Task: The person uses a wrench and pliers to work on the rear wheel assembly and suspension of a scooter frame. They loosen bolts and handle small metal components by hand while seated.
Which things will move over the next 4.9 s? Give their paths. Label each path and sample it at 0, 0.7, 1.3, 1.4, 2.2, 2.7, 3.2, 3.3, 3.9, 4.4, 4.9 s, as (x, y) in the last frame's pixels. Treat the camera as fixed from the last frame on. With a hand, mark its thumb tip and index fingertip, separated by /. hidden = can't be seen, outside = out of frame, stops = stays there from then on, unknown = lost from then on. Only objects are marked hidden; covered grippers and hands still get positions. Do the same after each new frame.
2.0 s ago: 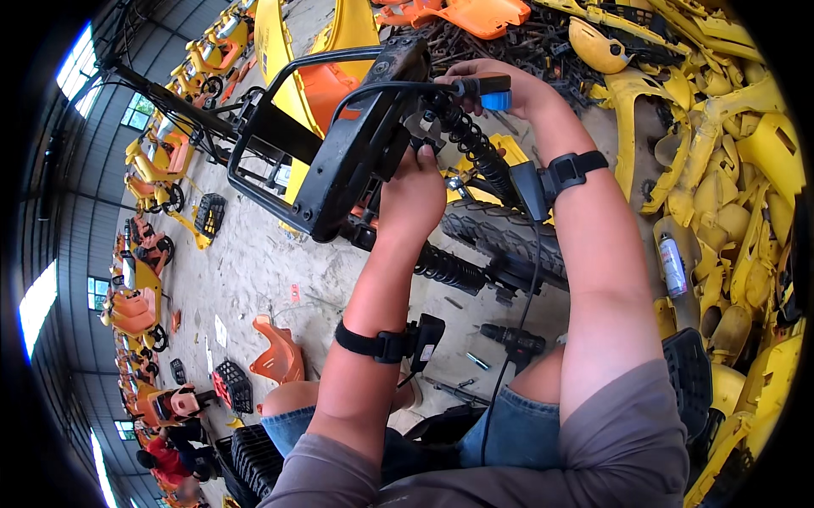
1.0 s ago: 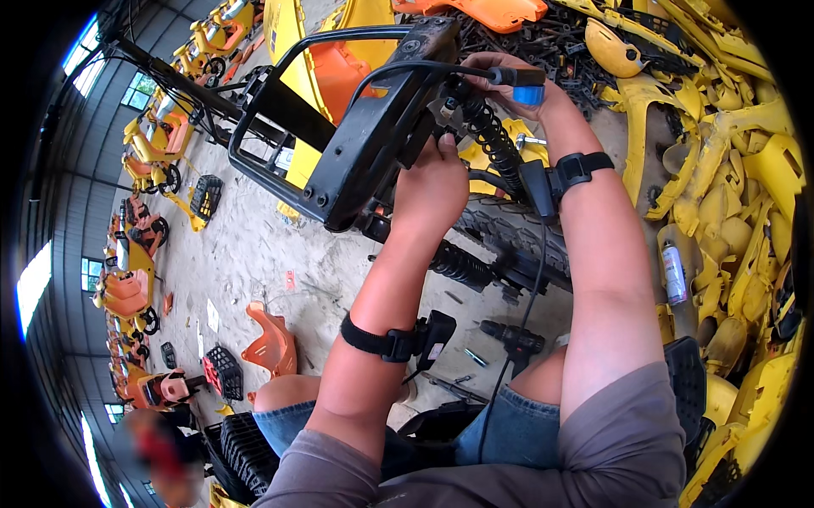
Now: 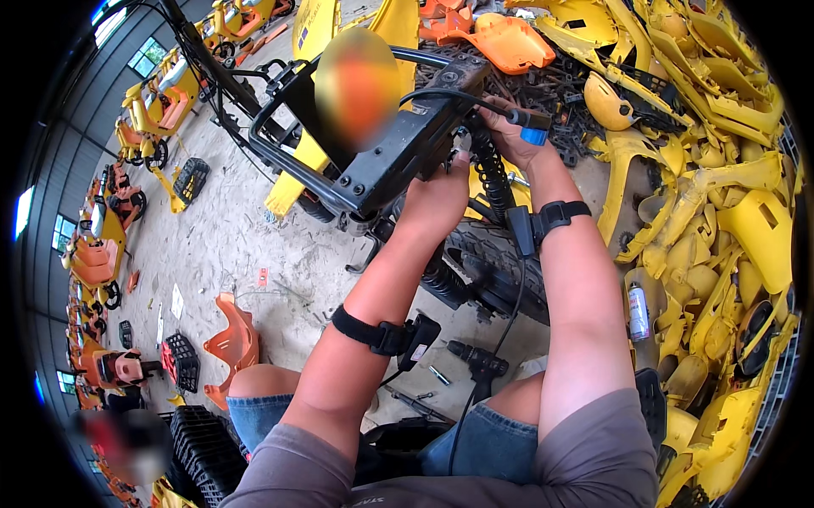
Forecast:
dark open-end wrench: (455, 157) (464, 166) (481, 274) (427, 293) (413, 338) (382, 309) (427, 334) (431, 343) (434, 365) stops
red-handled ratchet wrench: hidden hidden hidden hidden hidden hidden hidden hidden (507, 196) (495, 203) (474, 204)
left hand: (466, 160)/(440, 151) (478, 170)/(451, 145) (466, 284)/(454, 263) (439, 301)/(426, 285) (416, 340)/(417, 346) (389, 306)/(395, 310) (406, 272)/(398, 259) (420, 262)/(414, 248) (452, 241)/(450, 232) (469, 236)/(467, 225) (456, 230)/(450, 222)
right hand: (480, 114)/(477, 100) (484, 109)/(480, 107) (530, 149)/(542, 160) (530, 180)/(546, 181) (413, 301)/(423, 293) (393, 314)/(391, 332) (406, 324)/(420, 328) (405, 334)/(419, 345) (408, 355)/(420, 369) (410, 350)/(417, 366) (416, 346)/(423, 362)

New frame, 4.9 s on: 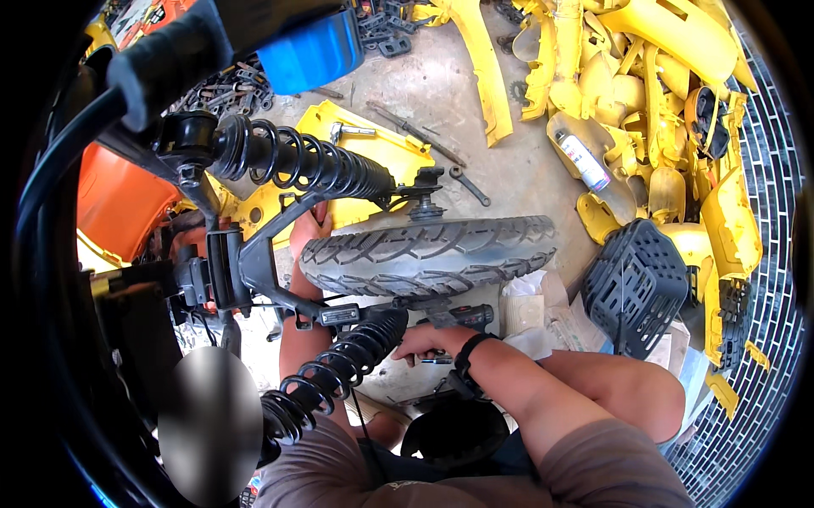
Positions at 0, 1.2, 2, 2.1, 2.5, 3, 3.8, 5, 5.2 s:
dark open-end wrench: (427, 357) hidden (535, 230) (495, 250) (399, 208) (406, 309) hidden (414, 337) (391, 322)
red-handled ratchet wrench: (328, 171) (284, 300) (446, 394) (439, 402) (406, 328) (373, 296) (374, 331) (527, 281) (521, 204)
left hand: (331, 214)/(320, 210) (280, 311)/(289, 311) (442, 425)/(449, 412) (449, 414)/(455, 399) (434, 360)/(427, 313) (388, 347)/(375, 309) (445, 420)/(409, 388) (417, 307)/(366, 281) (391, 289)/(327, 262)
right hand: (393, 357)/(412, 364) (425, 368)/(423, 358) (502, 261)/(490, 264) (473, 279)/(469, 277) (415, 246)/(410, 199) (416, 354)/(395, 262) (338, 444)/(392, 334) (502, 401)/(548, 285) (551, 140)/(556, 143)

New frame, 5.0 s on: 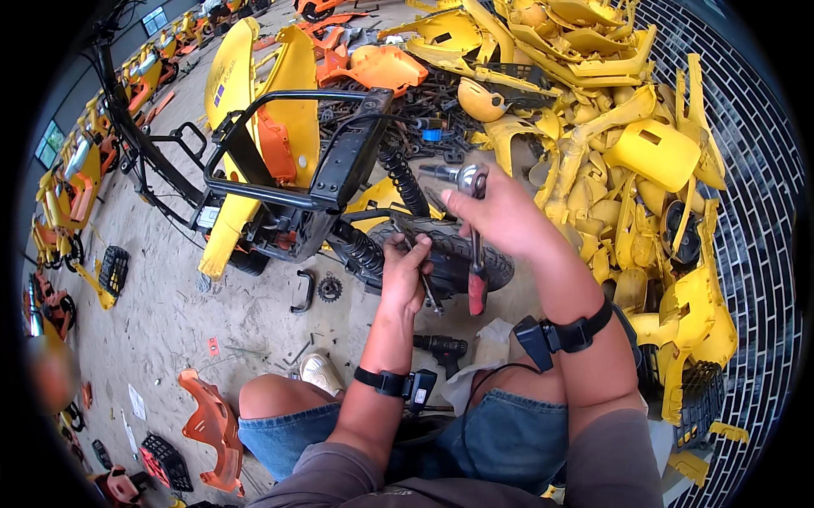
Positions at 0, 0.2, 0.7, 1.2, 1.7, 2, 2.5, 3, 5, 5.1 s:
dark open-end wrench: (417, 267) (411, 247) (370, 200) (365, 203) (368, 214) (370, 215) (373, 214) (362, 185) (356, 174) (358, 173)
red-handled ratchet wrench: (476, 237) (490, 224) (464, 217) (446, 213) (440, 216) (439, 219) (442, 217) (445, 219) (440, 141) (442, 141)
left hand: (426, 240)/(405, 233) (420, 222)/(396, 211) (378, 177)/(378, 176) (369, 174)/(369, 182) (367, 168)/(374, 176) (363, 168)/(373, 174) (371, 173)/(377, 177) (371, 173)/(367, 171) (369, 167)/(350, 161) (370, 166)/(350, 160)
right hand: (448, 196)/(466, 189) (480, 170)/(487, 178) (458, 168)/(468, 169) (445, 161)/(456, 164) (435, 165)/(445, 167) (433, 167)/(443, 169) (432, 170)/(443, 171) (433, 172)/(442, 173) (418, 103)/(415, 109) (418, 103)/(415, 109)

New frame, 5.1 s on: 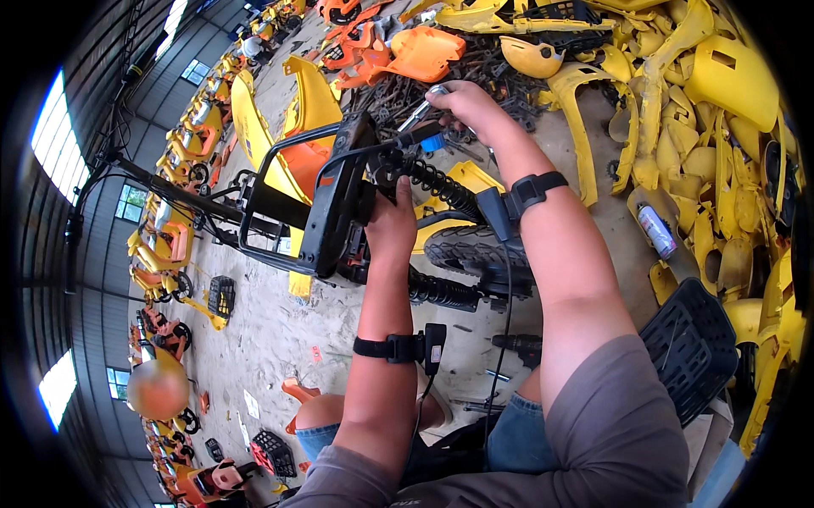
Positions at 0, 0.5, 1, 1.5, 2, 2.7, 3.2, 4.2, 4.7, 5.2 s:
red-handled ratchet wrench: (473, 130) (449, 117) (433, 115) (461, 117) (413, 122) (423, 118) (420, 116) (415, 116) (420, 115) (420, 123)
right hand: (428, 97)/(430, 103) (418, 102)/(419, 104) (406, 104)/(409, 102) (394, 101)/(407, 97) (400, 108)/(399, 107) (403, 113)/(407, 112) (403, 113)/(413, 109) (401, 118)/(411, 115) (403, 113)/(406, 112) (406, 111)/(407, 111)

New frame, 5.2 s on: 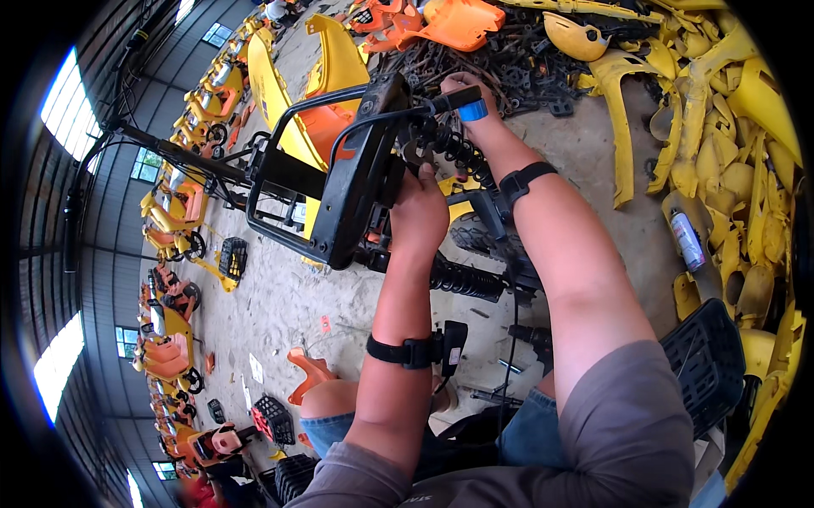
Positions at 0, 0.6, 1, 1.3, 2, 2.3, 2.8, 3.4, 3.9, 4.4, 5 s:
red-handled ratchet wrench: (455, 94) (444, 88) (455, 87) (459, 87) (452, 88) (509, 109) (513, 111) (514, 116) (453, 105) (505, 91) (449, 81)
left hand: (427, 167)/(409, 157) (429, 176)/(408, 165) (436, 174)/(418, 164) (433, 171)/(419, 164) (437, 180)/(427, 171) (436, 181)/(426, 173) (439, 177)/(418, 166) (439, 177)/(419, 169) (444, 177)/(421, 164) (435, 174)/(418, 165) (433, 173)/(413, 163)

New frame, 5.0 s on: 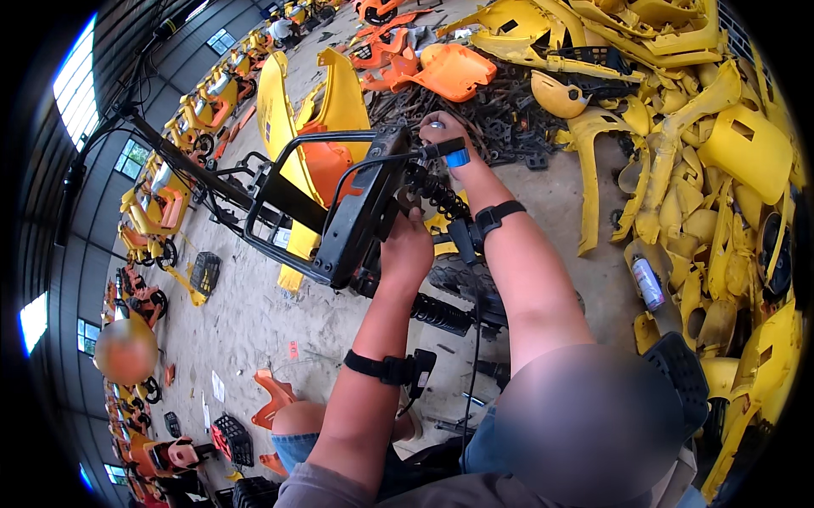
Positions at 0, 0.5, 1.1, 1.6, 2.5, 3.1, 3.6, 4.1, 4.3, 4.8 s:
dark open-end wrench: (404, 207) (404, 208) (414, 255) (416, 253) (430, 261) (442, 275) (428, 274) (426, 275) (426, 275) (429, 269)
red-handled ratchet wrench: (440, 132) (436, 142) (435, 144) (468, 176) (469, 186) stops
left hand: (417, 214)/(400, 203) (416, 211)/(401, 202) (412, 208)/(414, 217) (413, 209)/(417, 214) (406, 205)/(427, 201) (421, 213)/(404, 206) (405, 183)/(406, 190) (405, 181)/(411, 193) stops
right hand: (423, 131)/(425, 127) (430, 123)/(433, 119) (428, 128)/(431, 123) (432, 137)/(433, 139) (417, 164)/(414, 160) stops

